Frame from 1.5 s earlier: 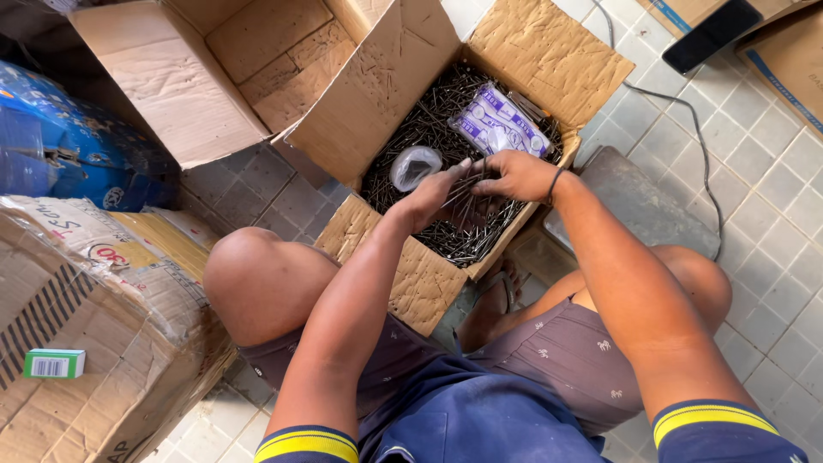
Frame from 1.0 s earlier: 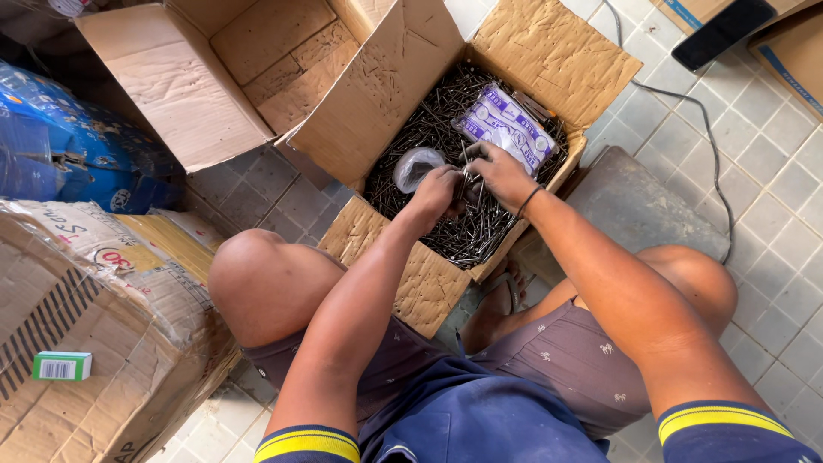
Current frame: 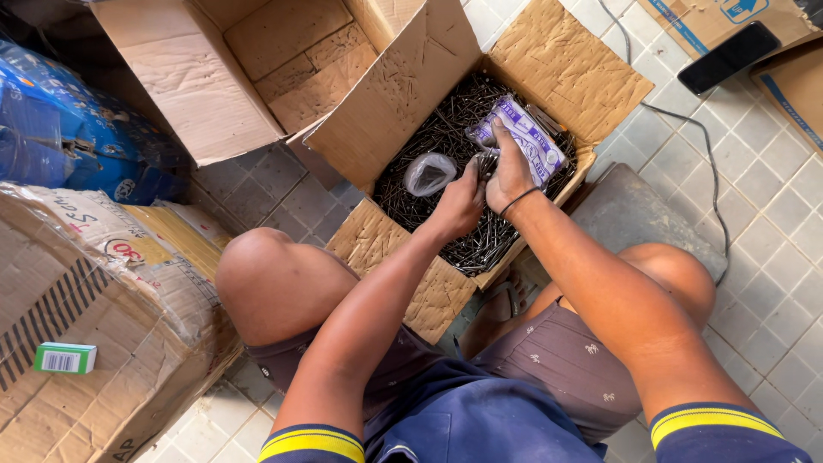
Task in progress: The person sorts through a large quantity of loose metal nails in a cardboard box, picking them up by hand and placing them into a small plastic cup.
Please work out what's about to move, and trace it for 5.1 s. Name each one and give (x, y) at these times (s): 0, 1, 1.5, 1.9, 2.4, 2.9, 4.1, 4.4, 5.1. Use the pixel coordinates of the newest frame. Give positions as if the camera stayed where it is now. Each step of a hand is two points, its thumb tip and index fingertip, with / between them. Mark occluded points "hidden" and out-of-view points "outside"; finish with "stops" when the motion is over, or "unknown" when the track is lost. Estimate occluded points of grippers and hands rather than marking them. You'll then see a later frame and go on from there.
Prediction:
small clear plastic bag with rolled rim: (430, 174) (430, 174) (430, 174) (430, 174) (430, 174) (444, 175) (438, 192) (437, 192) (444, 184)
handful of dark metal nails: (485, 167) (477, 158) (452, 170) (459, 156) (456, 156) (462, 157) (451, 166) (448, 167) (447, 175)
left hand: (492, 184)/(486, 155) (471, 199)/(463, 160) (432, 128)/(446, 148) (455, 128)/(460, 141) (461, 133)/(457, 121) (469, 150)/(451, 133) (463, 169)/(468, 148) (460, 171)/(463, 159) (456, 176)/(454, 167)
right hand: (495, 121)/(483, 148) (461, 146)/(457, 159) (460, 135)/(454, 155) (430, 159)/(444, 154) (432, 173)/(439, 151) (446, 164)/(452, 153) (452, 193)/(463, 138) (452, 199)/(442, 146) (448, 184)/(447, 186)

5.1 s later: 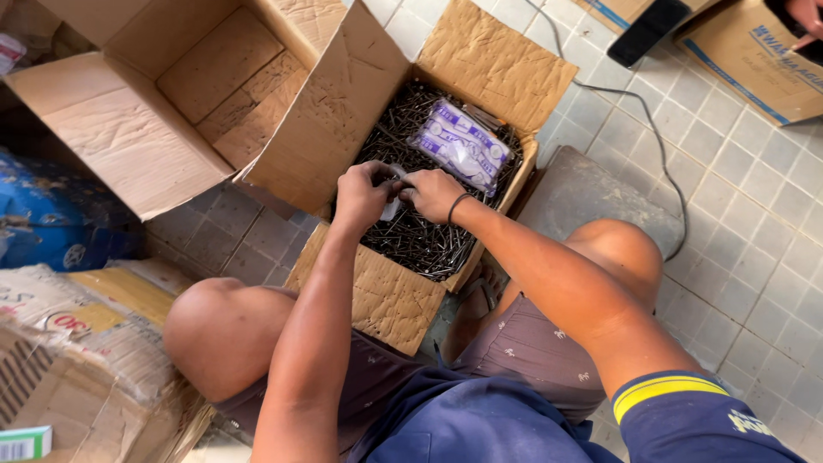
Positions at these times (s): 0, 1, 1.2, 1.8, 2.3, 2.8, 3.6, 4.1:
small clear plastic bag with rolled rim: (392, 195) (403, 163) (405, 157) (406, 183) (388, 190) stops
left hand: (401, 186)/(399, 178) (406, 203)/(390, 182) (407, 197)/(387, 178) (406, 199)/(391, 192) (381, 198)/(362, 177) (384, 200)/(351, 172) (378, 171)/(361, 159) (381, 168)/(370, 160)
right hand: (396, 195)/(396, 197) (410, 176)/(404, 177) (402, 171)/(395, 162) (386, 192)/(393, 191) (398, 201)/(395, 169) (401, 188)/(415, 162) (422, 227)/(423, 214) (419, 229)/(428, 214)

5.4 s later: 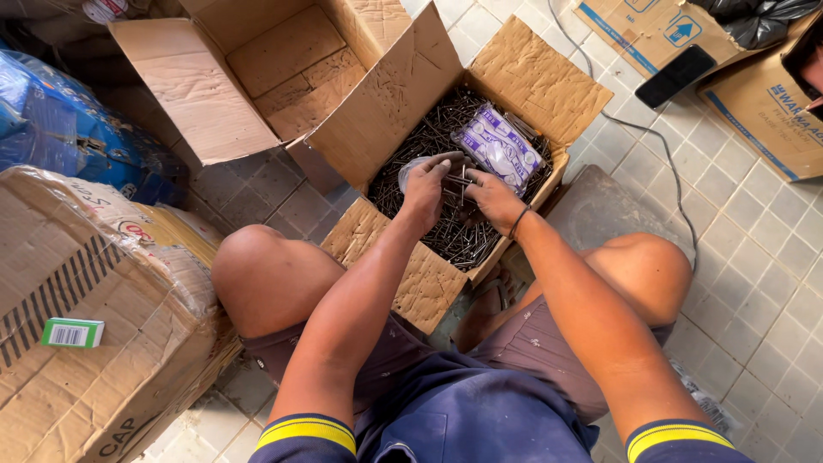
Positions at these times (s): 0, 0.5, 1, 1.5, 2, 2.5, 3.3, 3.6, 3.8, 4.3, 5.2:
small clear plastic bag with rolled rim: (415, 176) (415, 176) (445, 179) (436, 184) (437, 172) (421, 188) (423, 185) (425, 174) (429, 173) (421, 175) (421, 178)
handful of dark metal nails: (457, 180) (456, 191) (456, 166) (439, 168) (439, 172) (422, 164) hidden hidden hidden hidden hidden
left hand: (456, 160)/(468, 147) (478, 150)/(481, 155) (459, 141)/(456, 140) (444, 165)/(444, 159) (434, 170)/(437, 180) (418, 167)/(423, 165) (418, 194)/(408, 186) (414, 176)/(405, 173) (414, 175)/(403, 172) (409, 171)/(393, 172) (408, 185)/(395, 181)
right hand: (456, 196)/(446, 186) (439, 210)/(433, 212) (451, 176)/(450, 187) (441, 184)/(439, 189) (434, 197)/(436, 185) (413, 175)/(417, 179) (429, 175)/(431, 185) (421, 171)/(419, 169) (464, 182)/(465, 185) (436, 215)/(456, 193) (445, 194)/(456, 199)

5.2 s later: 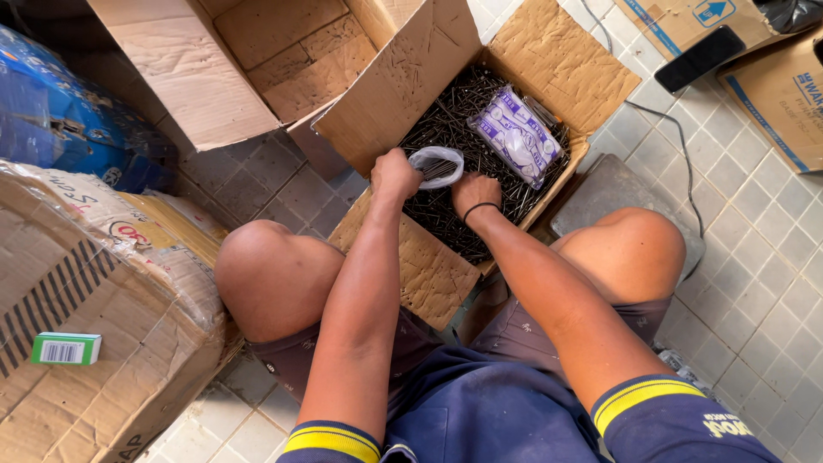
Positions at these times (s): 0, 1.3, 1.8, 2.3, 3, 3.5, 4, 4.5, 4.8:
handful of dark metal nails: (473, 181) (484, 191) (472, 182) (474, 187) (474, 172) (478, 162) (486, 158) (484, 165) (466, 189)
left hand: (422, 175)/(407, 170) (464, 133)/(479, 148) (493, 142)/(502, 150) (488, 152)/(494, 170) (486, 133)/(480, 141) (460, 138)/(478, 148) (496, 140)/(491, 120) (494, 153)/(495, 142) (471, 178)/(457, 177)
right hand: (458, 183)/(468, 188) (486, 189)/(482, 198) (451, 191)/(455, 206) (443, 205)/(444, 208) (458, 179)/(462, 192) (480, 145)/(470, 155) (481, 152)/(479, 162) (451, 167)/(455, 178) (451, 212)/(446, 205)

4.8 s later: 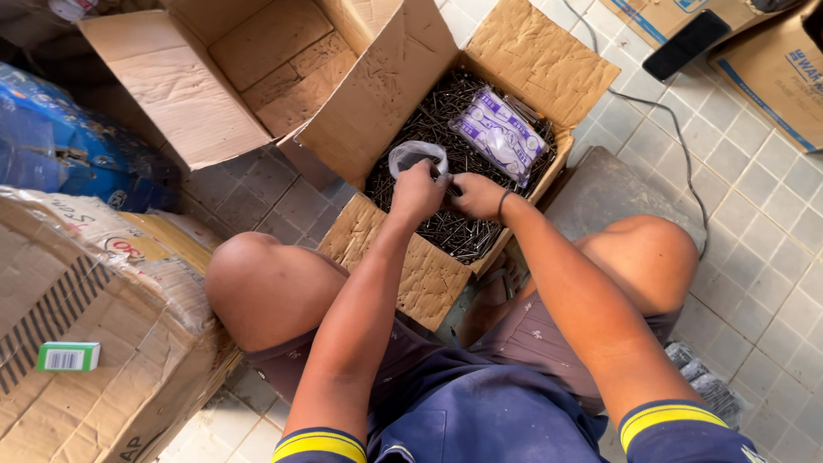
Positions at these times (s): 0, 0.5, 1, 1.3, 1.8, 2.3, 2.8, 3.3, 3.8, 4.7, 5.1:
handful of dark metal nails: (451, 188) (450, 195) (404, 156) (411, 172) (418, 174) hidden hidden hidden hidden hidden hidden
left hand: (453, 177)/(441, 177) (452, 187)/(442, 192) (404, 163)/(367, 152) (413, 182)/(400, 178) (410, 181)/(402, 174) (416, 182)/(403, 174) (413, 177)/(399, 178) (403, 170)/(393, 171) (402, 169)/(392, 167) (390, 170)/(386, 168) (413, 174)/(391, 176)
right hand: (437, 211)/(433, 205) (450, 215)/(454, 218) (404, 159)/(394, 150) (416, 176)/(398, 172) (430, 178)/(420, 183) (423, 173)/(418, 175) (432, 183)/(424, 174) (421, 163)/(415, 170) (414, 189)/(411, 175) (399, 177)/(401, 169) (427, 162)/(431, 168)

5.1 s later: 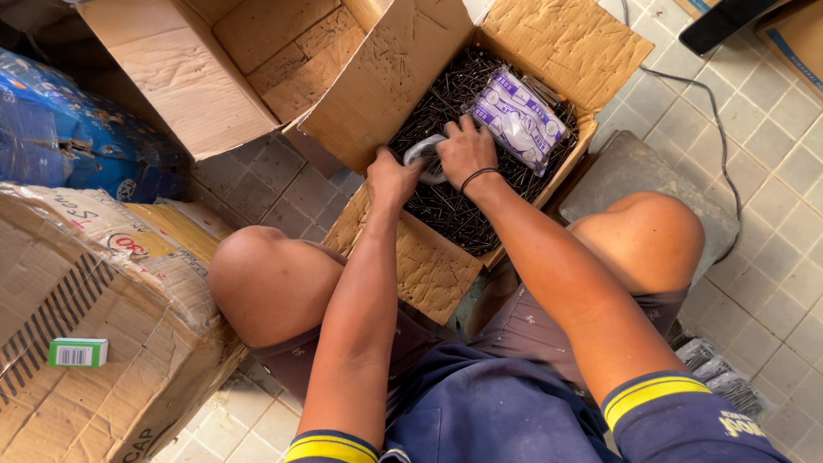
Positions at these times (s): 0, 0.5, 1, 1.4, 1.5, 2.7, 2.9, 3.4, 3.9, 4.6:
small clear plastic bag with rolled rim: (427, 158) (423, 154) (439, 153) (435, 155) (434, 156) (435, 157) (434, 156) (442, 153) stops
left hand: (421, 165)/(399, 166) (413, 160)/(399, 156) (429, 161)/(415, 152) (423, 147)/(422, 154) (422, 147)/(421, 157) (433, 161)/(415, 138) (434, 157)/(420, 140) (436, 164)/(423, 157) (425, 143)/(417, 134) (439, 151)/(430, 139)
right hand: (437, 151)/(441, 158) (441, 150)/(446, 156) (449, 162)/(447, 146) (451, 163)/(436, 160) (451, 162)/(434, 160) (444, 138)/(438, 137) (419, 163)/(435, 134) (448, 126)/(441, 124) (469, 213)/(465, 191) (459, 211)/(448, 211)

